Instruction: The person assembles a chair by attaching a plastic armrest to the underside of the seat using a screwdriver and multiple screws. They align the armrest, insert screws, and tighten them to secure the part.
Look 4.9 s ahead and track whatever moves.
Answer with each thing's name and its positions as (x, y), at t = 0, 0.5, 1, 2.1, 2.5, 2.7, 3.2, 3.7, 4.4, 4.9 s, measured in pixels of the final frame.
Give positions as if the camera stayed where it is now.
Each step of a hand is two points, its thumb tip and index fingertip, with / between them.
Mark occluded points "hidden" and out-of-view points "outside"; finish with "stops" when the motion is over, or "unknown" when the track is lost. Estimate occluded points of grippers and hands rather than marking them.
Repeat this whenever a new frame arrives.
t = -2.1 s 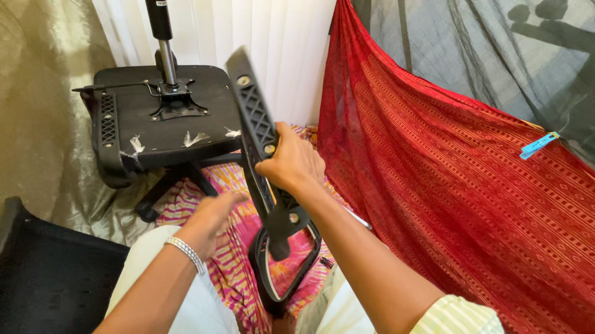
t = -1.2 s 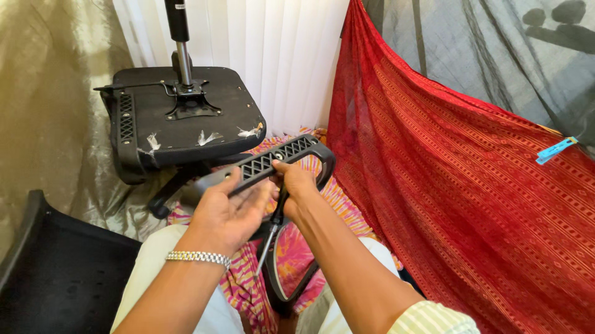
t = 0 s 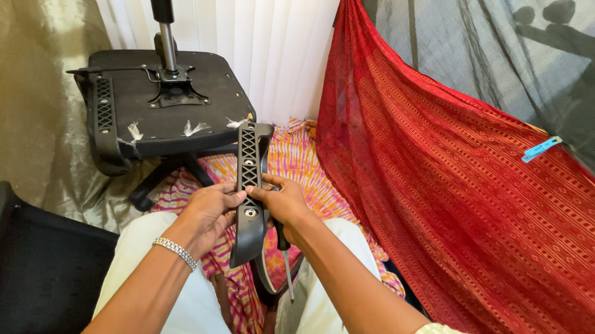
black plastic armrest: (249, 178) (246, 178) (242, 183) (255, 149) (251, 151) (249, 140) (238, 131) (231, 120) (230, 123) (227, 118)
black-handled screwdriver: (284, 249) (280, 251) (274, 257) (262, 209) (266, 202) (264, 187) (266, 174) hidden hidden hidden
black office chair: (169, 102) (169, 102) (169, 102) (169, 102) (161, 109) (163, 106) (162, 115) (162, 108) (165, 96) (158, 92)
left hand: (242, 192)/(249, 186) (239, 192)/(246, 187) (235, 199)/(242, 192) (215, 158)/(220, 161) (213, 153)/(216, 159) (215, 155)/(216, 163) (200, 163)/(204, 168) (198, 163)/(201, 169) (186, 157)/(189, 162) (186, 158)/(193, 170)
right hand: (247, 190)/(254, 179) (243, 189)/(250, 181) (240, 195)/(251, 183) (253, 154)/(260, 147) (251, 153)/(257, 149) (249, 143)/(254, 139) (241, 134)/(243, 130) (232, 126)/(240, 120) (226, 144)/(245, 139) (220, 146)/(238, 152)

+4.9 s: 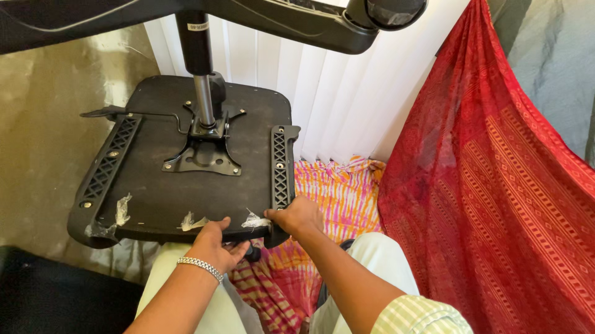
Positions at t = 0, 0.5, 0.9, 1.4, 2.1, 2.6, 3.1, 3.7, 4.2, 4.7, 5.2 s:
black plastic armrest: (281, 174) (304, 188) (289, 162) (258, 169) (256, 135) (235, 108) (213, 104) (222, 108) (227, 119) stops
black-handled screwdriver: hidden hidden hidden hidden hidden hidden hidden hidden (298, 258) (302, 218) (296, 195)
black office chair: (193, 160) (170, 163) (170, 163) (170, 163) (170, 163) (170, 163) (170, 163) (170, 163) (182, 168) (175, 174) (185, 175)
left hand: (227, 218)/(233, 229) (270, 212)/(277, 224) (258, 155)/(256, 161) (221, 137)/(221, 142) (231, 120)/(226, 121) (243, 125)/(243, 126) (244, 134)/(231, 127) (262, 147)/(256, 145) (249, 246)/(236, 196) (274, 233)/(276, 214) (276, 254)/(276, 211)
right hand: (267, 215)/(289, 218) (297, 224)/(311, 218) (308, 221)/(327, 197) (308, 223)/(321, 195) (304, 178)/(315, 153) (274, 158)/(288, 137) (253, 140)/(257, 116) (271, 152)/(258, 120) (271, 222)/(275, 207) (306, 177)/(306, 176) (293, 158)/(290, 156)

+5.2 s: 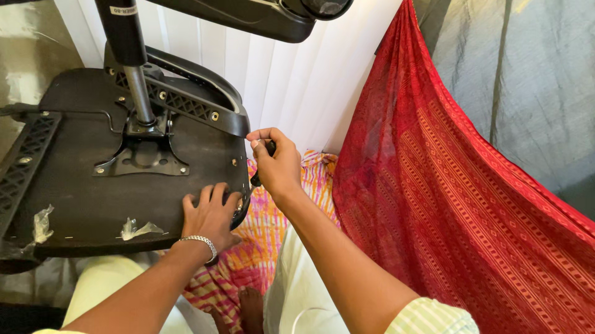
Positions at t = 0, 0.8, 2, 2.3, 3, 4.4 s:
black-handled screwdriver: (258, 177) (257, 178) (253, 179) (252, 178) (248, 186) hidden
black office chair: (132, 160) (132, 160) (148, 160) (139, 156) stops
left hand: (238, 238)/(237, 196) (215, 236)/(233, 191) (237, 214)/(236, 236) (224, 198)/(236, 204) (223, 204)/(230, 203) (223, 205)/(232, 197)
right hand: (254, 141)/(250, 138) (252, 144)/(247, 141) (245, 147)/(241, 143) (244, 145)/(239, 142) (240, 153)/(252, 143) (228, 169)/(238, 144)

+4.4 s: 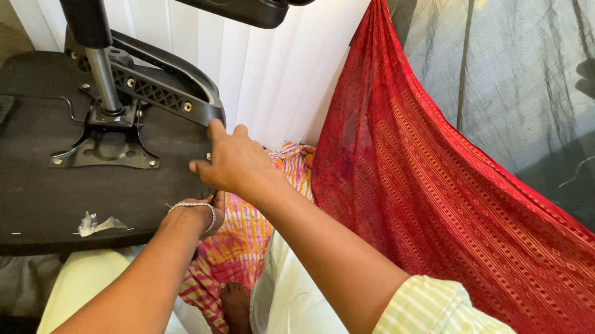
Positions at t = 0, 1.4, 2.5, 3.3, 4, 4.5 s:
right hand: (205, 168)/(216, 140) (205, 152)/(231, 148) (215, 149)/(226, 141) (212, 167)/(221, 148) (215, 163)/(221, 151) (214, 170)/(215, 156)

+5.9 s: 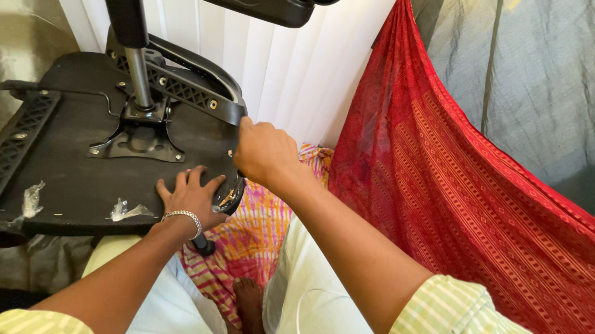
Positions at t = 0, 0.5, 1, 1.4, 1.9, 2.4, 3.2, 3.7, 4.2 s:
black-handled screwdriver: hidden (241, 176) (241, 169) (239, 170) (236, 160) (235, 146) (242, 154) (243, 155) (238, 152)
left hand: (224, 222)/(221, 179) (224, 220)/(229, 191) unknown
right hand: (238, 147)/(247, 137) (240, 141)/(245, 120) (238, 130)/(250, 128) (230, 142)/(228, 138) (243, 137)/(238, 117) (237, 133)/(251, 123) (242, 138)/(248, 118) (241, 138)/(249, 120) (237, 142)/(247, 121)

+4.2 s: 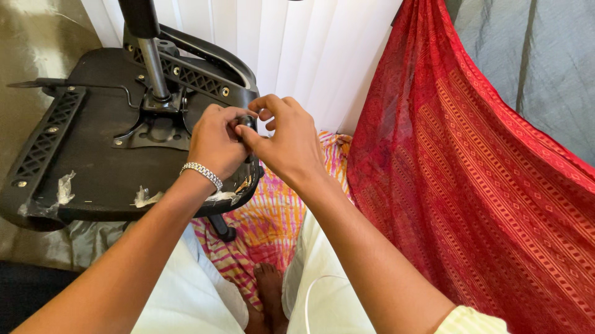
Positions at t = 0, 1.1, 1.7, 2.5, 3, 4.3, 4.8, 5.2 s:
black plastic armrest: (191, 72) (191, 72) (191, 72) (191, 72) (191, 72) (191, 72) (191, 72) (167, 74)
black-handled screwdriver: (248, 141) (254, 140) (250, 139) (245, 139) (307, 151) (290, 208) (263, 150) hidden
small metal screw: hidden hidden hidden hidden (232, 182) (259, 166) (231, 167) hidden
left hand: (250, 138)/(248, 118) (258, 138)/(252, 122) (257, 144)/(258, 123) (255, 143)/(245, 124) (230, 183)/(233, 165) (257, 158)/(261, 171) (224, 158)/(227, 151) (203, 164)/(205, 154)
right hand: (245, 131)/(255, 109) (253, 133)/(249, 117) (250, 134)/(249, 110) (245, 133)/(243, 104) (337, 105)/(332, 99) (263, 164)/(263, 165) (251, 150)/(258, 130) (229, 115)/(231, 83)

